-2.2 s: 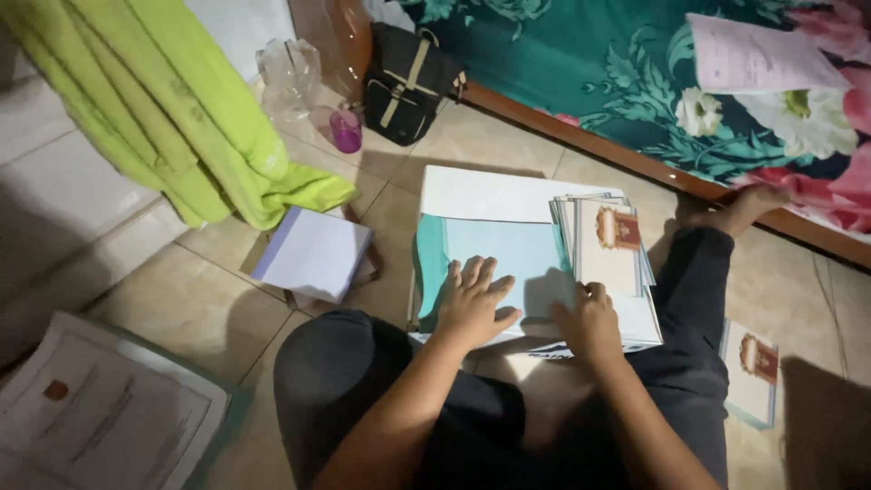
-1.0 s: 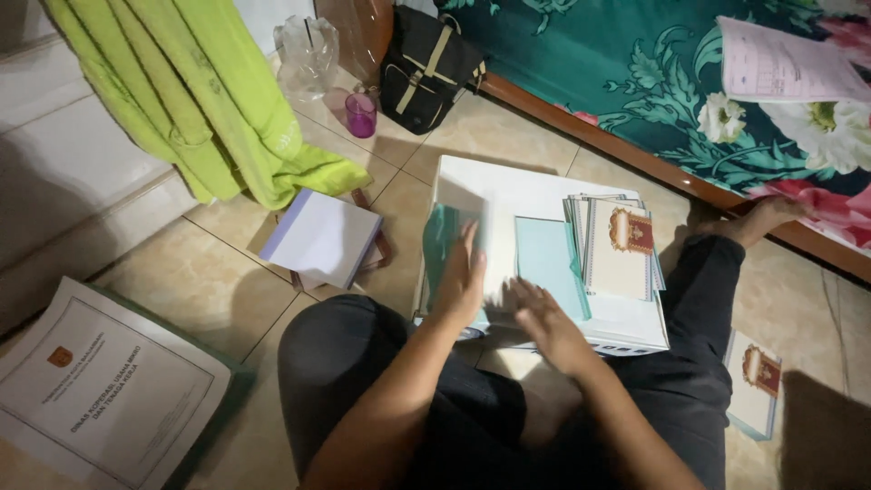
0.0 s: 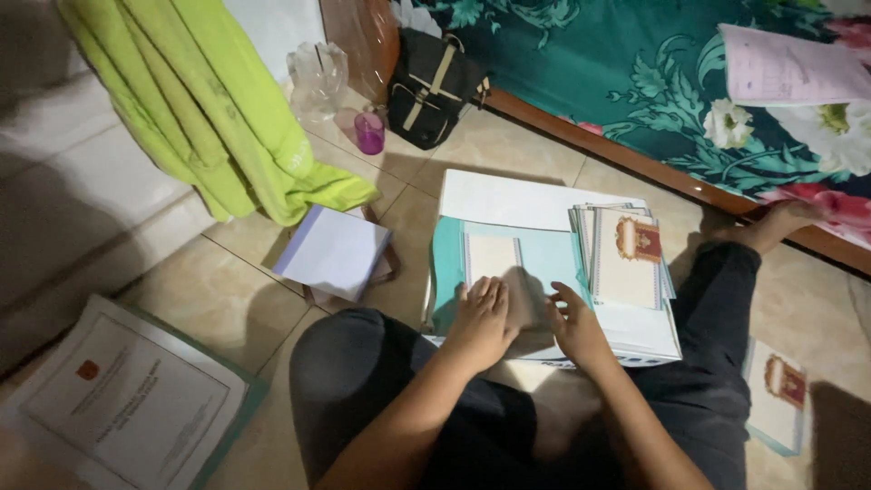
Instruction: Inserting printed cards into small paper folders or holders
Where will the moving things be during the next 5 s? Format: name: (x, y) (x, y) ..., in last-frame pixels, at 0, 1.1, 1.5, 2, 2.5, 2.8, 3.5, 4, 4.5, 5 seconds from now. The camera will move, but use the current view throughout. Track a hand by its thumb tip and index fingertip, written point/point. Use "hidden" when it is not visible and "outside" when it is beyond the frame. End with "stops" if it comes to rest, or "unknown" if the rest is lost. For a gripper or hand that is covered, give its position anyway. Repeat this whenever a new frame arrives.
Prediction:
teal and cream printed folding card: (487, 280) (491, 265) (505, 273) (488, 261) (441, 279) (448, 279) (526, 281) (632, 276) (621, 259) (621, 259)
teal and cream printed folding card: (553, 259) (553, 259) (553, 259) (553, 259) (553, 259) (553, 259) (553, 259) (540, 279) (523, 282) (514, 278)
left hand: (517, 330)/(503, 288) (490, 318)/(480, 302) (490, 310)/(486, 282) (485, 323)/(481, 304) (445, 298)/(445, 275) (449, 297)/(446, 273) (495, 288)/(475, 272) (520, 318)/(511, 287) (522, 329)/(523, 298) (521, 320)/(527, 311)
right hand: (549, 302)/(554, 284) (553, 268)/(554, 245) (564, 295)/(563, 279) (488, 314)/(507, 294) (472, 301)/(471, 275) (459, 272)/(468, 239) (537, 313)/(547, 279) (637, 283)/(655, 260) (590, 310)/(601, 288) (584, 292)/(587, 288)

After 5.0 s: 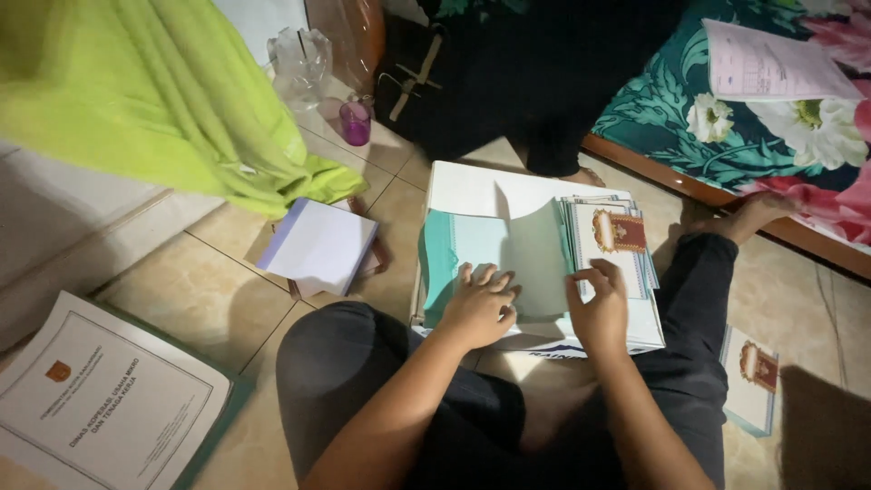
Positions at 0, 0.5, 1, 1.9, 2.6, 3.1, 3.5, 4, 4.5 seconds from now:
teal and cream printed folding card: (504, 265) (468, 264) (467, 261) (475, 262) (430, 241) (457, 257) (472, 267) (468, 266) (578, 252)
left hand: (510, 309)/(516, 300) (497, 284)/(494, 255) (493, 284)/(489, 259) (490, 276)/(488, 250) (409, 253)/(402, 211) (423, 251)/(423, 217) (476, 277)/(477, 254) (495, 353)/(475, 277) (545, 336)/(551, 296)
right hand: (571, 281)/(575, 277) (509, 310)/(507, 290) (495, 246)/(502, 218) (512, 271)/(530, 264) (459, 310)/(468, 279) (470, 284)/(469, 259) (485, 263)/(489, 233) (516, 339)/(509, 307) (595, 286)/(597, 280)

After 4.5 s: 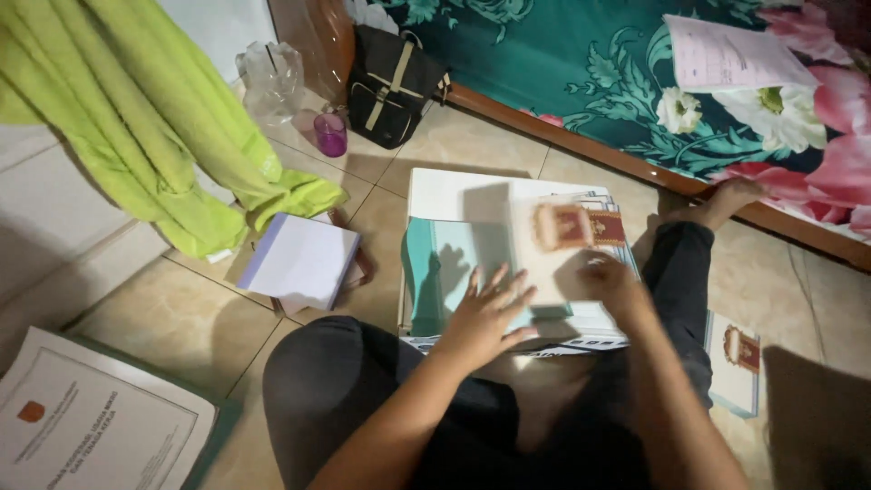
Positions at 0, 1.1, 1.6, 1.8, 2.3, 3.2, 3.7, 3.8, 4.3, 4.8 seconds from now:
teal and cream printed folding card: (562, 245) (597, 239) stops
teal and cream printed folding card: (470, 268) (497, 265) (496, 265) (494, 264) (453, 263) (470, 275) (432, 266) (424, 272) (418, 279) (462, 258)
left hand: (535, 332)/(539, 291) (512, 305)/(507, 280) (509, 306)/(507, 283) (507, 308)/(500, 292) (478, 288)/(479, 261) (508, 325)/(492, 281) (434, 288)/(429, 256) (395, 250)/(386, 226) (428, 277)/(398, 246) (441, 254)/(415, 228)
right hand: (581, 278)/(583, 271) (573, 288)/(575, 279) (571, 288)/(570, 275) (549, 270)/(543, 270) (487, 297)/(489, 276) (504, 293)/(513, 272) (447, 312)/(448, 279) (444, 322)/(452, 281) (438, 265)/(438, 235) (498, 296)/(501, 260)

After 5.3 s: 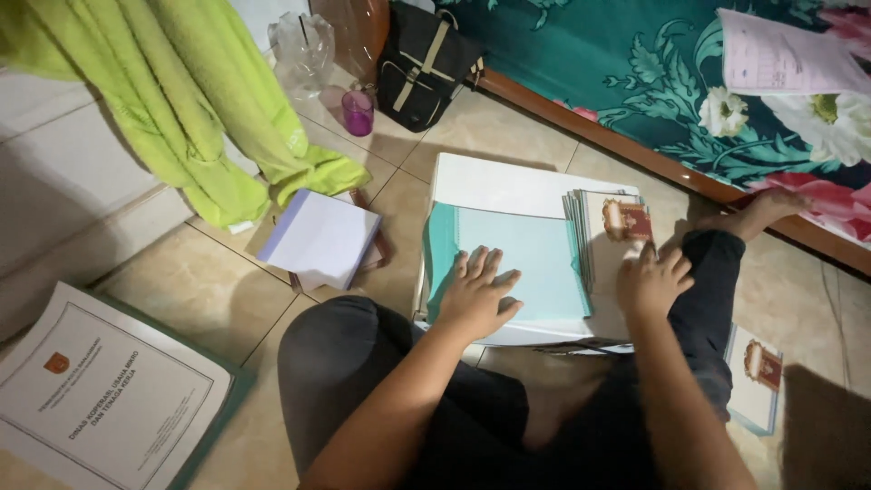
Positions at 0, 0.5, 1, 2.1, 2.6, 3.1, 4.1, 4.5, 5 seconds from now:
teal and cream printed folding card: (509, 264) (497, 264) (488, 265) (479, 269) (477, 264) (488, 258) (447, 272) (447, 272) (459, 273)
left hand: (521, 305)/(518, 276) (517, 304)/(522, 288) (509, 296)/(504, 292) (485, 275)/(488, 246) (459, 260)/(436, 230) (447, 254)/(449, 245) (458, 269)/(452, 243) (452, 269)/(451, 242) (429, 260)/(416, 262)
right hand: (626, 263)/(648, 247) (576, 289)/(580, 276) (561, 275)/(538, 288) (519, 302)/(528, 285) (511, 261)/(518, 261) (497, 263)/(528, 248) (475, 286)/(472, 261) (478, 300)/(474, 269) (479, 340)/(486, 300)

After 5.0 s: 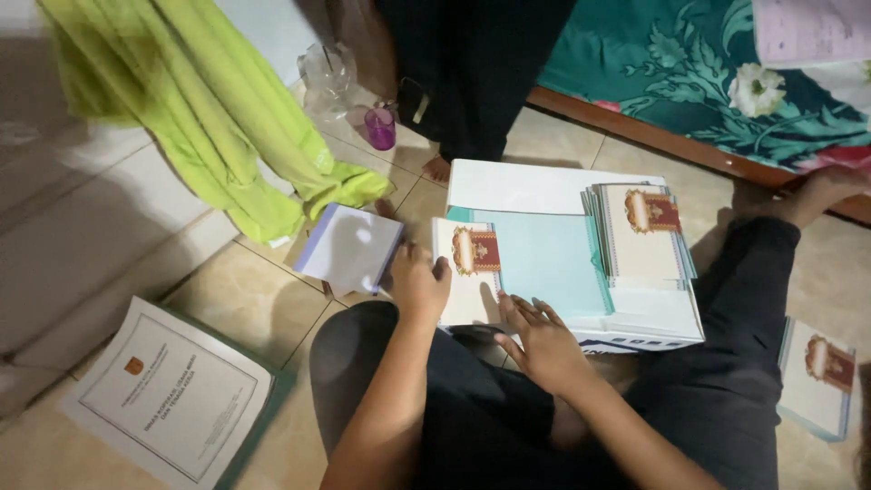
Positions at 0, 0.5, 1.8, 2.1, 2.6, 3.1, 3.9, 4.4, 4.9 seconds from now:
teal and cream printed folding card: (468, 271) (590, 243) (642, 247) stops
teal and cream printed folding card: (547, 260) (547, 260) (525, 262) (522, 265) (514, 259) (510, 260) (497, 252) stops
left hand: (445, 260)/(432, 263) (519, 273)/(521, 260) (539, 309)/(530, 273) (539, 309)/(529, 273) (540, 301)/(530, 275) (529, 300)/(533, 285) (513, 282)/(507, 256) stops
right hand: (493, 337)/(501, 298) (626, 288)/(636, 242) (610, 268)/(615, 251) (610, 281)/(616, 274) (600, 282)/(616, 273) (607, 282)/(609, 269) (508, 319)/(519, 278) (522, 301)/(529, 271) (516, 263)/(526, 234)

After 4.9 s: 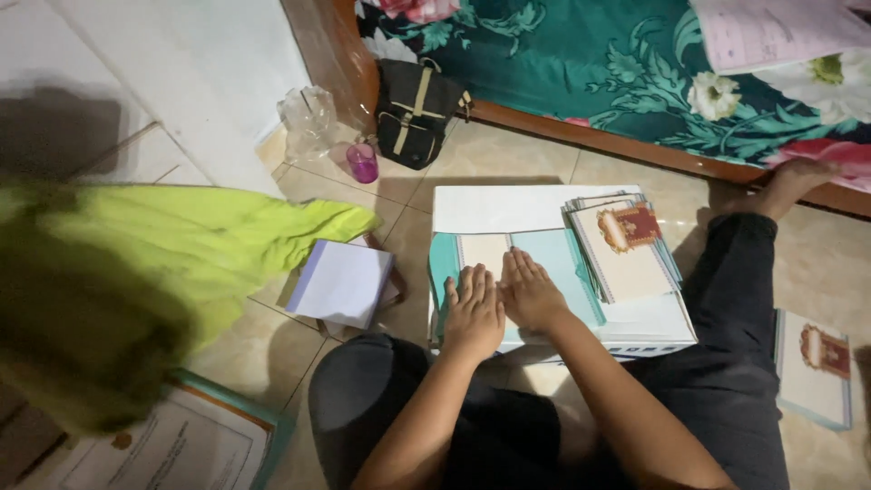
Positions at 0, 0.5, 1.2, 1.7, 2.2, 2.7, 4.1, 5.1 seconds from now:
teal and cream printed folding card: (478, 279) (477, 282) (477, 279) (478, 286) (490, 270) (507, 285) (453, 295) (625, 250)
left hand: (500, 302)/(491, 276) (496, 311)/(496, 278) (496, 299)/(486, 273) (450, 289)/(426, 268) (457, 280)/(447, 274) (483, 294)/(484, 274) (435, 290)/(416, 285) (513, 313)/(501, 286)
right hand: (502, 285)/(510, 254) (528, 302)/(529, 268) (501, 292)/(509, 260) (505, 282)/(526, 261) (519, 280)/(539, 257) (540, 284)/(547, 263) (486, 354)/(486, 320) (636, 269)/(654, 243)

